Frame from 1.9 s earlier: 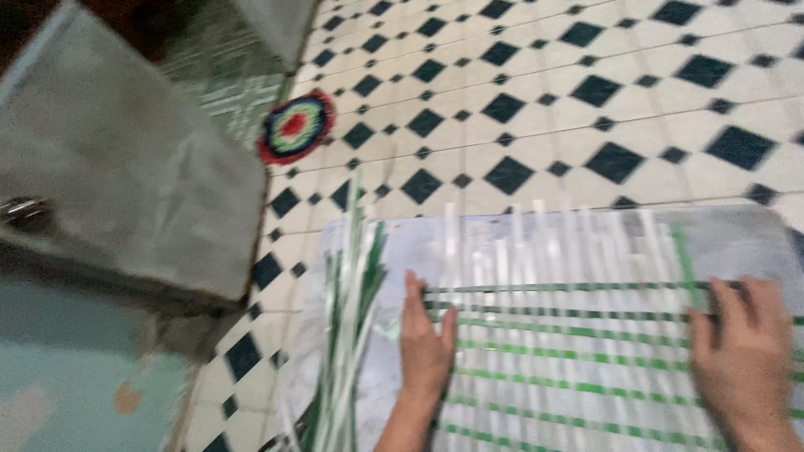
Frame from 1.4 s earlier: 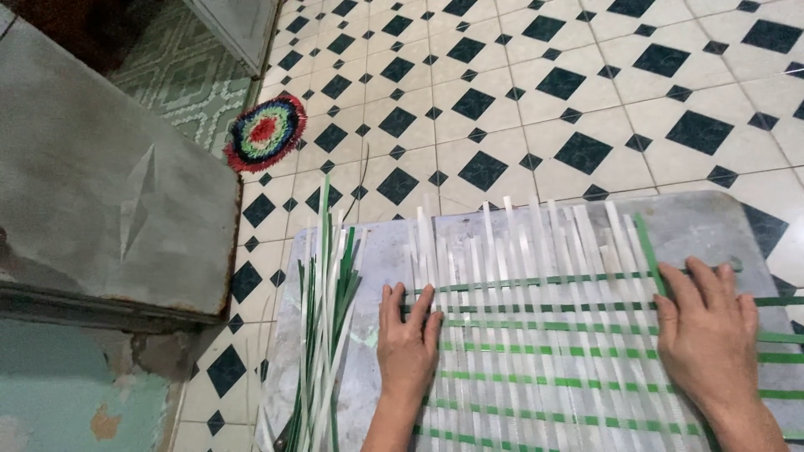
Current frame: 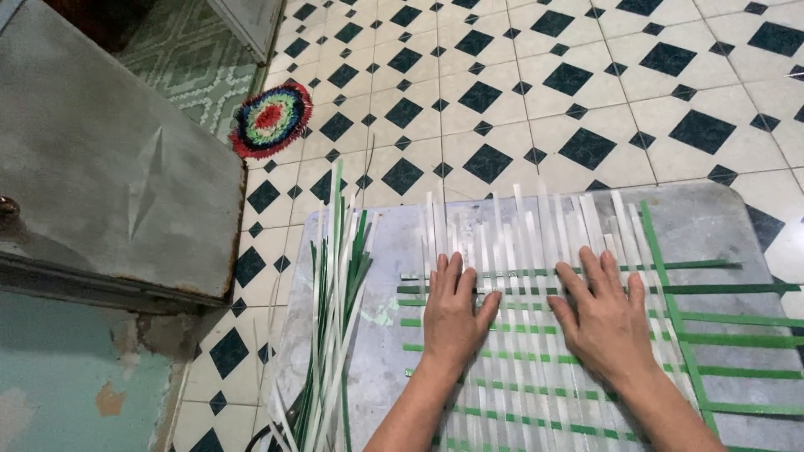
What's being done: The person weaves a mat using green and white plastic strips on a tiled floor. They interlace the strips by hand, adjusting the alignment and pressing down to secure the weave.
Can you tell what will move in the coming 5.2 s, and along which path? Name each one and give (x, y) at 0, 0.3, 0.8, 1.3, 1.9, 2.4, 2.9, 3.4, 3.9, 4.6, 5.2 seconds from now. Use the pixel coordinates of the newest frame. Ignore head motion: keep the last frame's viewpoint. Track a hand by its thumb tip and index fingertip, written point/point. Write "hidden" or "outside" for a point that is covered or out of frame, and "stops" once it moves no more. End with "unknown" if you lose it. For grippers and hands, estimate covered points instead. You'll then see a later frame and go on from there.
green and white woven mat: (546, 352) (546, 352) (551, 395) (538, 401) (533, 380) stops
left hand: (496, 294)/(474, 272) (494, 294)/(475, 280) (536, 431)/(480, 346) (518, 420)/(473, 337) outside (521, 430)/(467, 351) (491, 304)/(436, 247) (486, 303)/(439, 251) (500, 338)/(461, 274) (522, 363)/(483, 289) (530, 419)/(495, 358)
right hand: (551, 302)/(561, 266) (556, 298)/(563, 274) (547, 388)/(581, 331) (530, 380)/(569, 323) outside (562, 416)/(595, 356) (552, 327)/(618, 285) (546, 326)/(618, 291) (544, 331)/(614, 286) (530, 349)/(582, 294) (544, 404)/(585, 364)

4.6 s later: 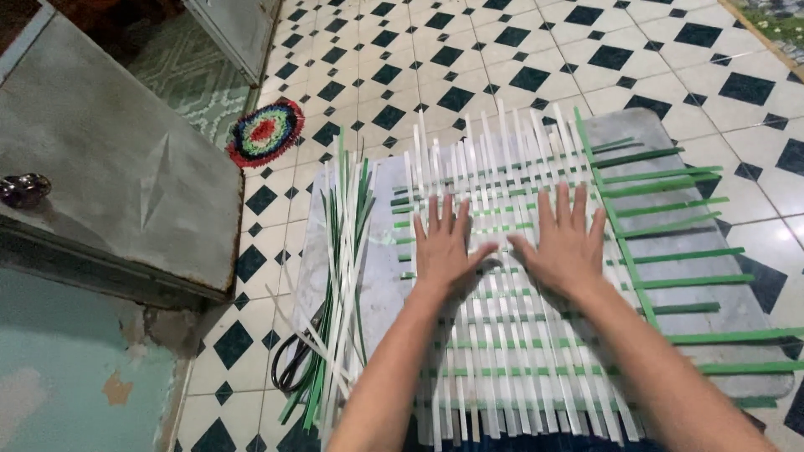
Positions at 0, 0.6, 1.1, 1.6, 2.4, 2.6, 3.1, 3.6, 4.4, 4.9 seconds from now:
left hand: (501, 243)/(467, 201) (512, 293)/(480, 247) (513, 300)/(484, 256) (513, 299)/(485, 255) (595, 324)/(558, 266) (599, 321)/(568, 267) (594, 319)/(558, 266) (556, 275)/(510, 230) (487, 204)/(456, 173) (488, 196)/(473, 178)
right hand: (507, 235)/(542, 194) (523, 285)/(548, 239) (724, 427)/(717, 405) (689, 399)/(693, 372) (637, 359)/(671, 378) (634, 314)/(658, 310) (606, 274)/(634, 267) (598, 233)/(626, 223) (537, 198)/(549, 166) (522, 192)/(534, 167)

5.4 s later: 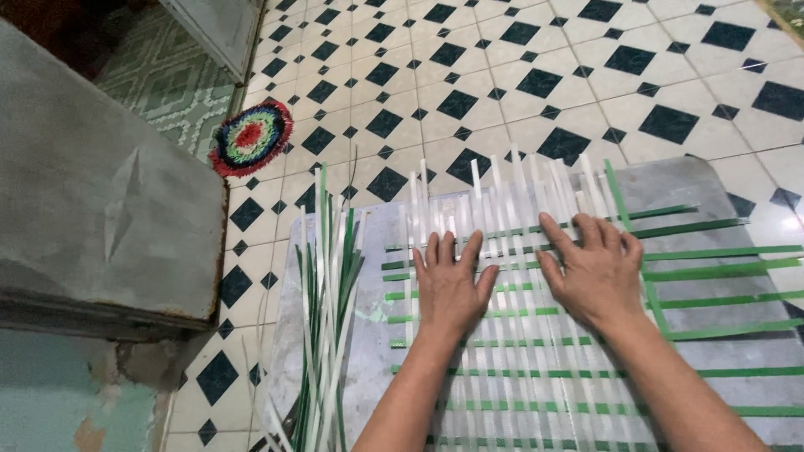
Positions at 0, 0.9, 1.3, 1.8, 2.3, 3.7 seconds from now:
left hand: (497, 265)/(479, 236) (493, 263)/(479, 240) (492, 260)/(480, 242) (491, 266)/(478, 239) (489, 265)/(478, 240) (459, 270)/(421, 225)
right hand: (543, 256)/(548, 224) (541, 256)/(559, 219) (541, 256)/(561, 219) (642, 234)/(661, 200) (621, 241)/(634, 213) (616, 245)/(635, 211)

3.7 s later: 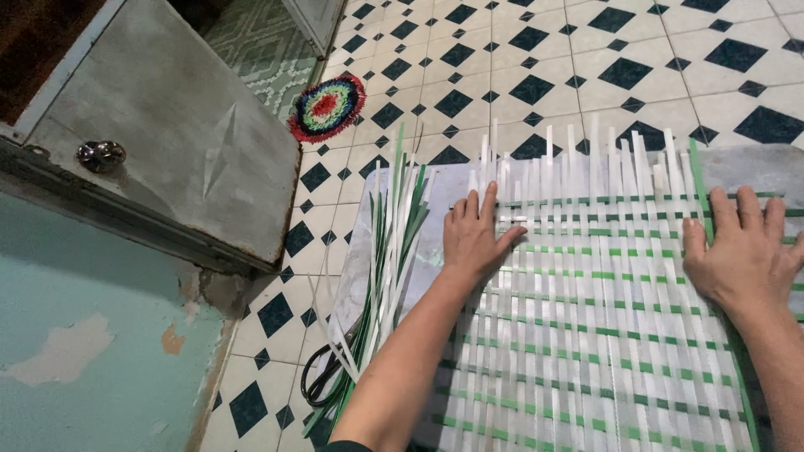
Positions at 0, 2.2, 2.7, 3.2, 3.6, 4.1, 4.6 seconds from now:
long green plastic strip: (383, 232) (372, 68) outside outside (744, 223) (803, 280) (513, 267)
left hand: (524, 226)/(492, 182) (372, 20)/(375, 31) outside outside (531, 174)/(531, 185) (457, 189)/(458, 185) (484, 260)/(503, 255)

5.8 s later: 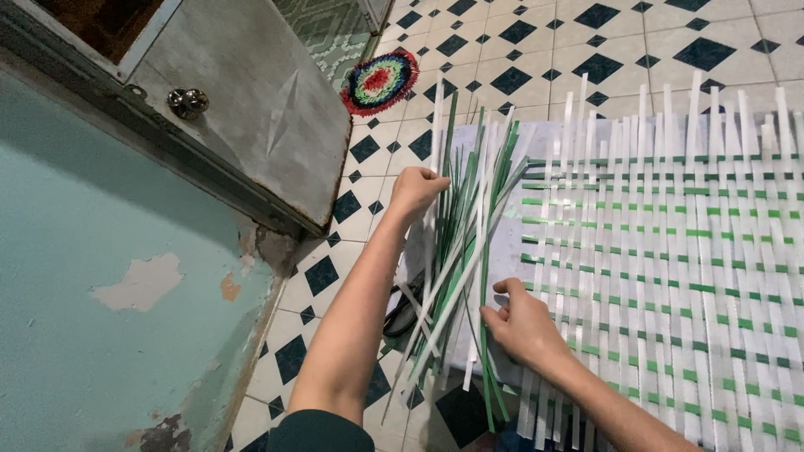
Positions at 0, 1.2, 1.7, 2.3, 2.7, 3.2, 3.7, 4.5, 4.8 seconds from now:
dark green plastic strip: (443, 207) (654, 91) outside outside outside outside outside outside outside
left hand: (449, 180)/(445, 190) (645, 145)/(641, 139) (788, 131)/(795, 137) (800, 110)/(795, 102) outside/(784, 97) outside/(784, 94) (801, 123)/(800, 92) outside/(796, 111) outside/(792, 109)
right hand: (482, 308)/(493, 290) (560, 241)/(545, 222) outside outside outside outside outside outside outside

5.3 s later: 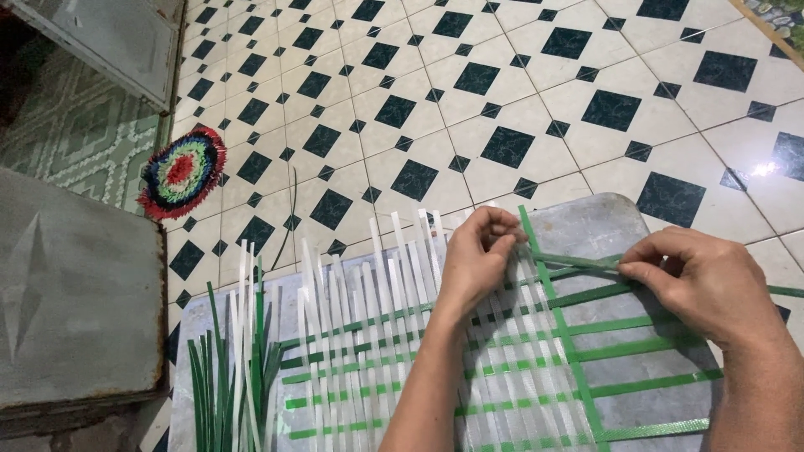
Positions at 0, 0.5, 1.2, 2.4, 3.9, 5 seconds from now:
dark green plastic strip: (653, 272) (635, 271) (638, 275) (639, 275) (640, 271) (632, 264)
left hand: (508, 238)/(516, 224) (505, 229)/(500, 208) (507, 218)/(490, 198) (482, 221)/(490, 228) (510, 248)/(517, 236) (498, 246)/(485, 225)
right hand: (627, 270)/(627, 272) (606, 266)/(608, 270) (608, 269)/(609, 272) (614, 269)/(618, 274) (624, 263)/(623, 268) (591, 262)/(593, 263)

